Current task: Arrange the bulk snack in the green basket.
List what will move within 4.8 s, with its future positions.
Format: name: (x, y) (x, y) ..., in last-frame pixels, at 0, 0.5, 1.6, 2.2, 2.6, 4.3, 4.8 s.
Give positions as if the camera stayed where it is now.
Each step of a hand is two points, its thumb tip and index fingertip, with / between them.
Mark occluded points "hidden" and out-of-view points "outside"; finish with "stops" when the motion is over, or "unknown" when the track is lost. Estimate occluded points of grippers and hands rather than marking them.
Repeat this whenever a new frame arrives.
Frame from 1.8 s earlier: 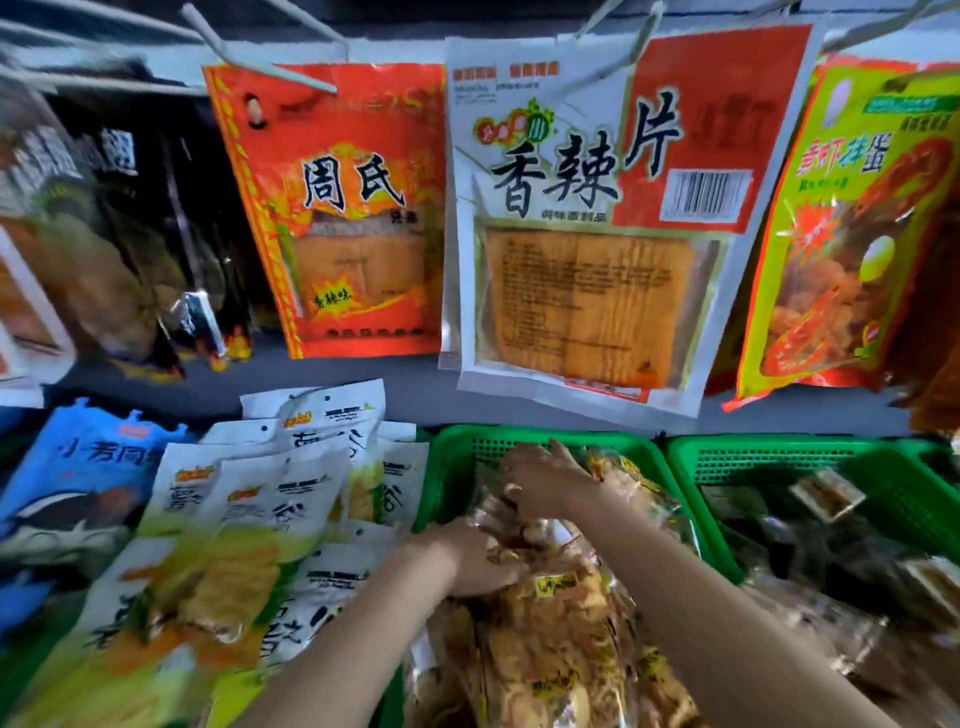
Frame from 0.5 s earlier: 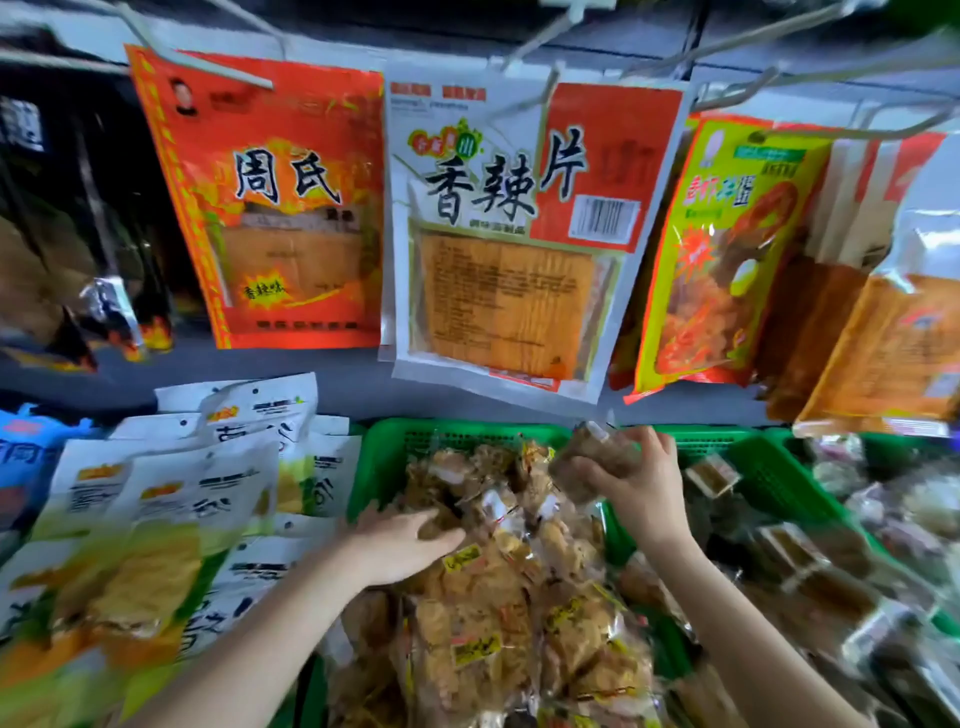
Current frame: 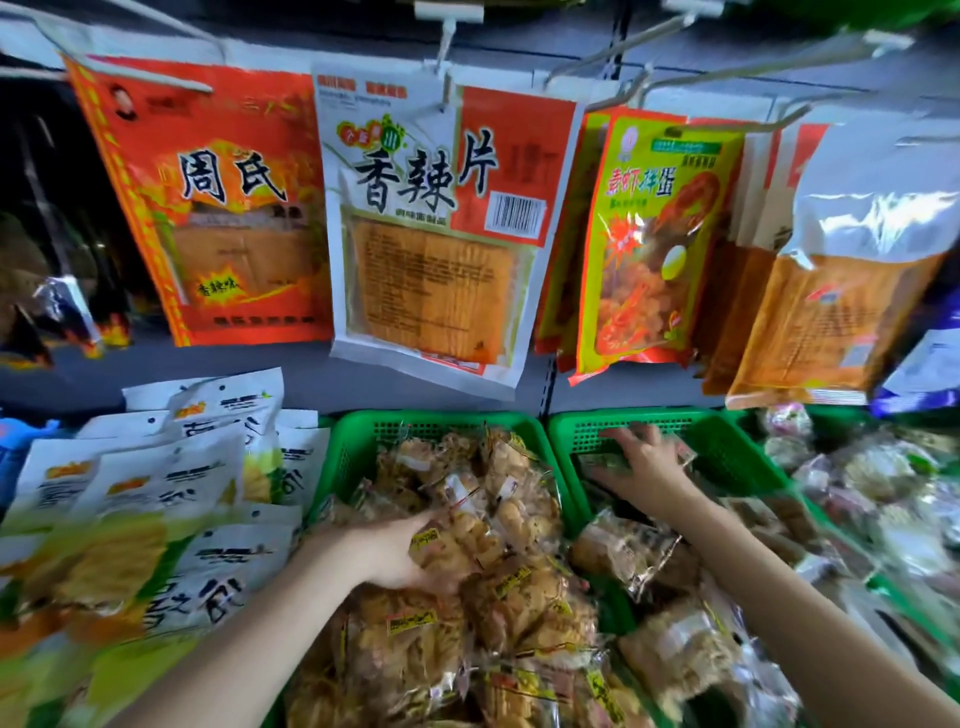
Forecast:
clear packet of round crackers: (507, 455) (507, 455) (535, 437) (553, 433) stops
left hand: (468, 590)/(443, 504) (410, 593)/(400, 522) (398, 473)/(404, 408) (407, 567)/(408, 529) (409, 572)/(409, 532) (861, 536)/(861, 486) (713, 525)/(716, 478)
right hand: (590, 472)/(601, 427) (432, 526)/(431, 478) (535, 453)/(537, 415) (434, 541)/(420, 482) (456, 527)/(423, 474) unknown

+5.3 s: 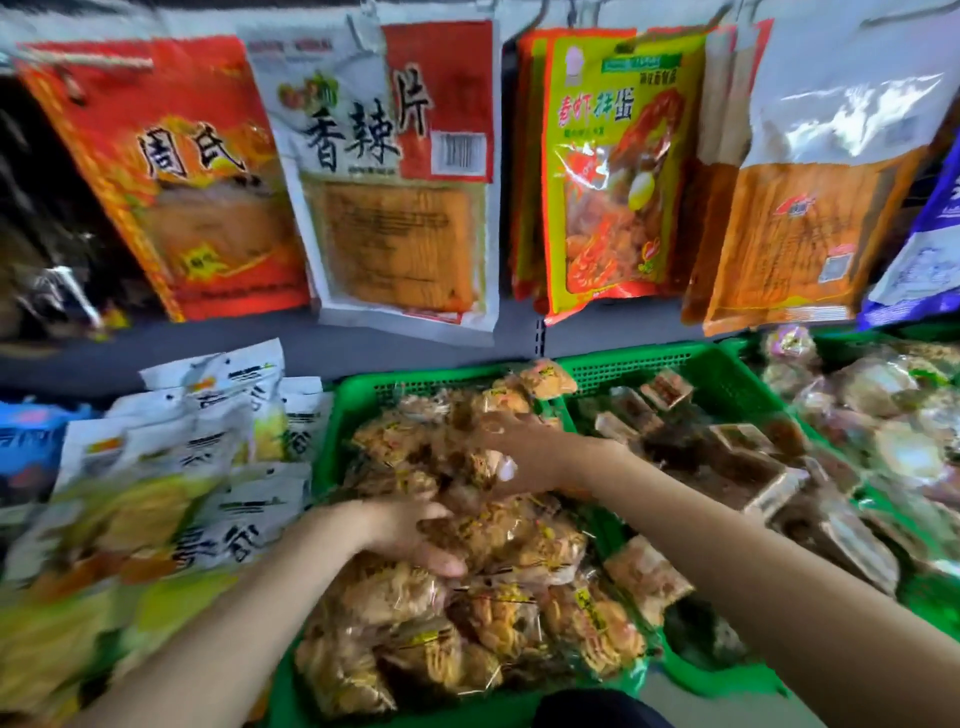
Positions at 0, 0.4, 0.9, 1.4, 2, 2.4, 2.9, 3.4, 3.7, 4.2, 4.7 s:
clear packet of round crackers: (546, 380) (546, 380) (546, 380) (546, 380) (546, 380) (528, 385) (600, 373) stops
left hand: (466, 575)/(449, 510) (420, 528)/(433, 484) (421, 527)/(434, 488) (415, 511)/(428, 485) (445, 511)/(477, 467) (403, 409)/(407, 375) (450, 500)/(459, 445) (403, 593)/(429, 510) (380, 526)/(411, 462) (428, 533)/(433, 499) (418, 552)/(428, 503)
right hand: (482, 494)/(456, 432) (464, 490)/(453, 452) (528, 387)/(548, 382) (451, 397)/(463, 400) (520, 521)/(497, 467) (512, 372)/(517, 354) (518, 409)/(522, 383) (482, 384)/(495, 377) (466, 413)/(470, 389) (491, 579)/(500, 559) (483, 371)/(513, 361)

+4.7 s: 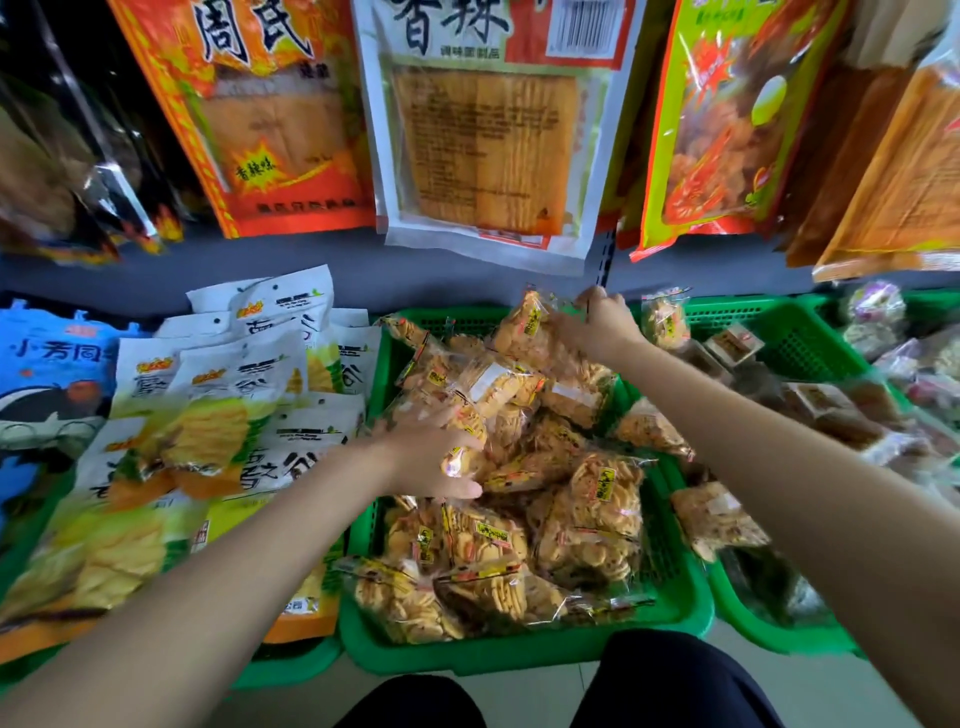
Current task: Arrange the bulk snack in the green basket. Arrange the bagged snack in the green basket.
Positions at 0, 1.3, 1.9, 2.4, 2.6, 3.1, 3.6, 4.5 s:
clear packet of round crackers: (654, 429) (654, 429) (654, 429) (654, 429) (654, 429) (654, 429) (654, 429) (755, 415)
cracker packet with white label: (720, 518) (720, 518) (720, 518) (720, 518) (720, 518) (720, 518) (720, 518) (778, 482)
left hand: (480, 490)/(485, 443) (478, 435)/(502, 409) (472, 454)/(477, 390) (482, 474)/(479, 389) (467, 525)/(479, 436) (422, 527)/(417, 518) (475, 440)/(475, 430) (706, 469)/(728, 407)
right hand: (549, 310)/(578, 302) (595, 481)/(564, 410) (590, 413)/(571, 389) (567, 476)/(556, 444) (483, 591)/(456, 508) (513, 453)/(522, 441) (591, 423)/(589, 399) (800, 556)/(738, 438)

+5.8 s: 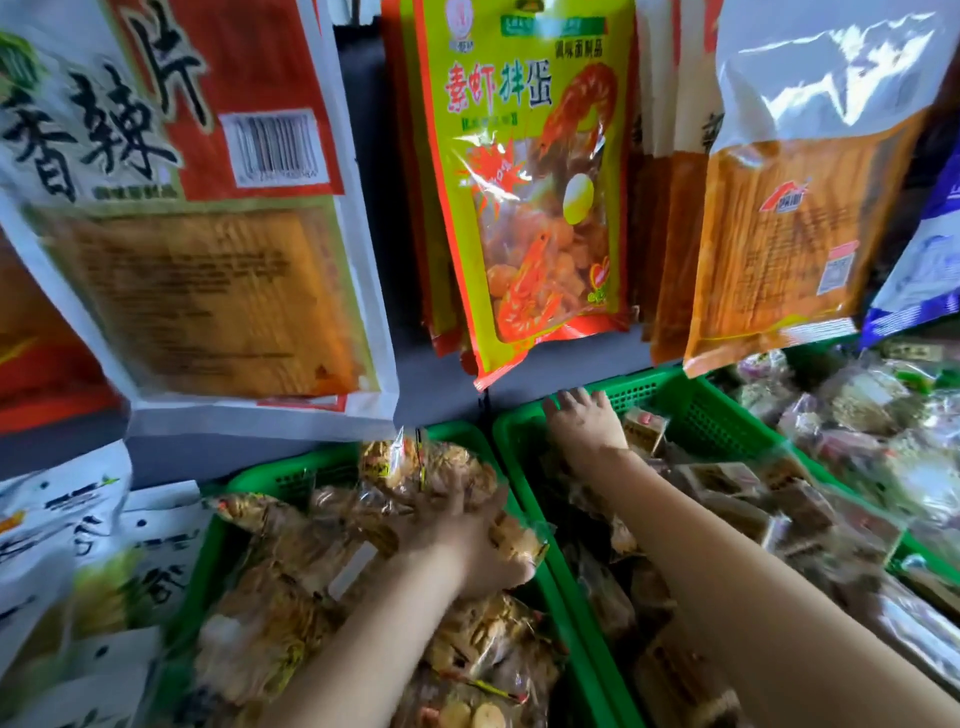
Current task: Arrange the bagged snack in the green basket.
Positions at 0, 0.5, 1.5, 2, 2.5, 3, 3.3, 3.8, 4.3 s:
clear packet of round crackers: hidden (594, 469) (539, 490) (377, 492) (373, 550) hidden hidden hidden hidden
left hand: (525, 566)/(509, 480) (543, 563)/(505, 482) (406, 615)/(360, 518) outside/(274, 642) outside/(315, 650) (290, 554)/(241, 485) (310, 495)/(283, 440) (311, 469)/(323, 478) (405, 569)/(390, 474)
right hand: (558, 425)/(548, 395) (611, 455)/(627, 482) (589, 496)/(576, 495) (353, 511)/(348, 471) (409, 577)/(364, 517) (248, 634)/(249, 537) (351, 597)/(324, 522) (400, 598)/(341, 570) (515, 511)/(499, 465)

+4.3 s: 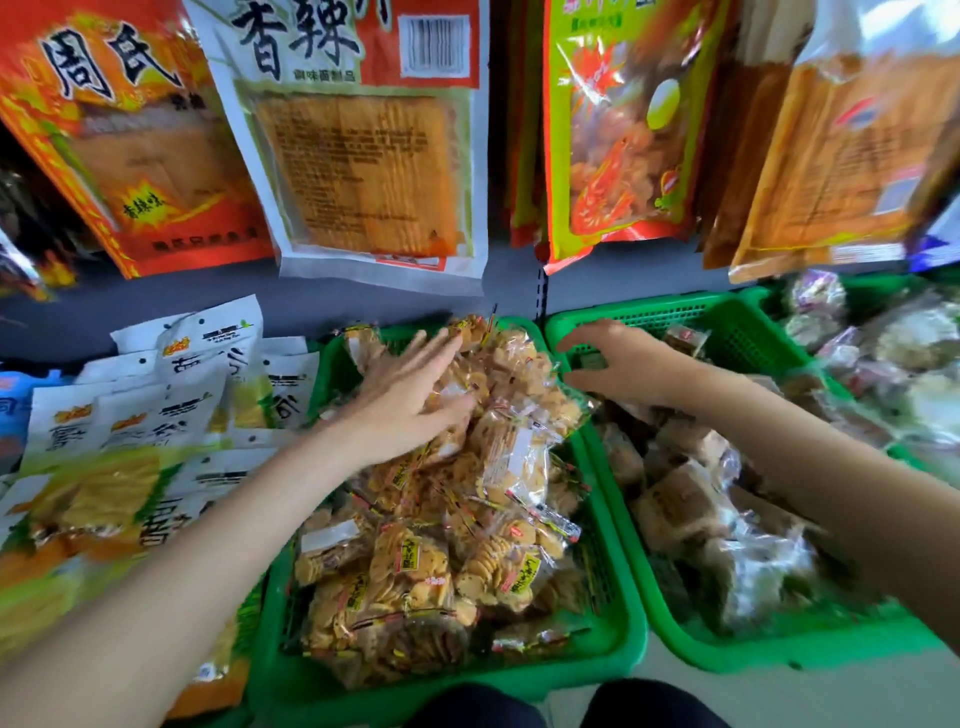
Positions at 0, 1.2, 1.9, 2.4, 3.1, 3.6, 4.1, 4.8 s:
brown snack block in clear wrapper: hidden (854, 430) (854, 430) (799, 381) (814, 411) hidden hidden hidden
brown snack block in clear wrapper: (754, 573) (754, 573) (762, 570) (735, 555) (744, 575) (744, 575) hidden hidden
left hand: (477, 396)/(468, 333) (570, 421)/(560, 376) (756, 608)/(778, 499) (756, 541)/(740, 484) (801, 474)/(831, 416) (904, 441)/(909, 397) (915, 447)/(887, 399) (889, 438)/(861, 389)
right hand: (562, 374)/(553, 342) (655, 355)/(666, 299) (860, 565)/(823, 434) (786, 420)/(815, 360) (837, 498)/(824, 428) outside outside outside

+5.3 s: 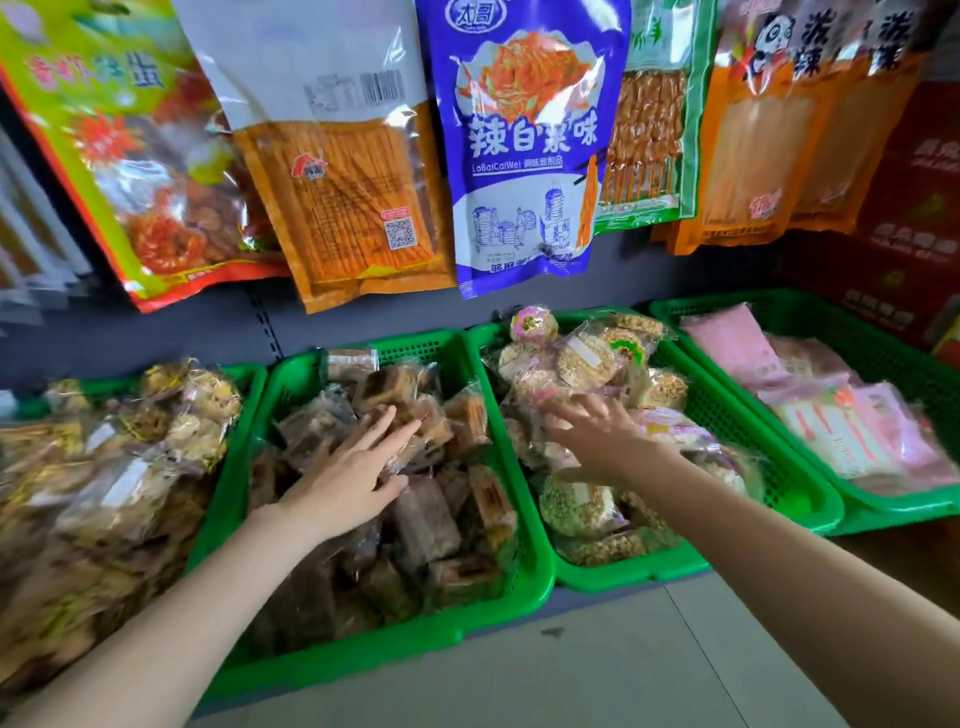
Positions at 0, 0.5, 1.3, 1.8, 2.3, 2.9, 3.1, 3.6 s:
left hand: (410, 470)/(421, 412) (320, 541)/(357, 487) (196, 564)/(184, 493) (45, 547)/(41, 490) outside outside outside outside
right hand: (556, 468)/(537, 422) (467, 559)/(397, 482) (352, 545)/(343, 438) (178, 577)/(194, 523) outside outside/(19, 413) outside outside

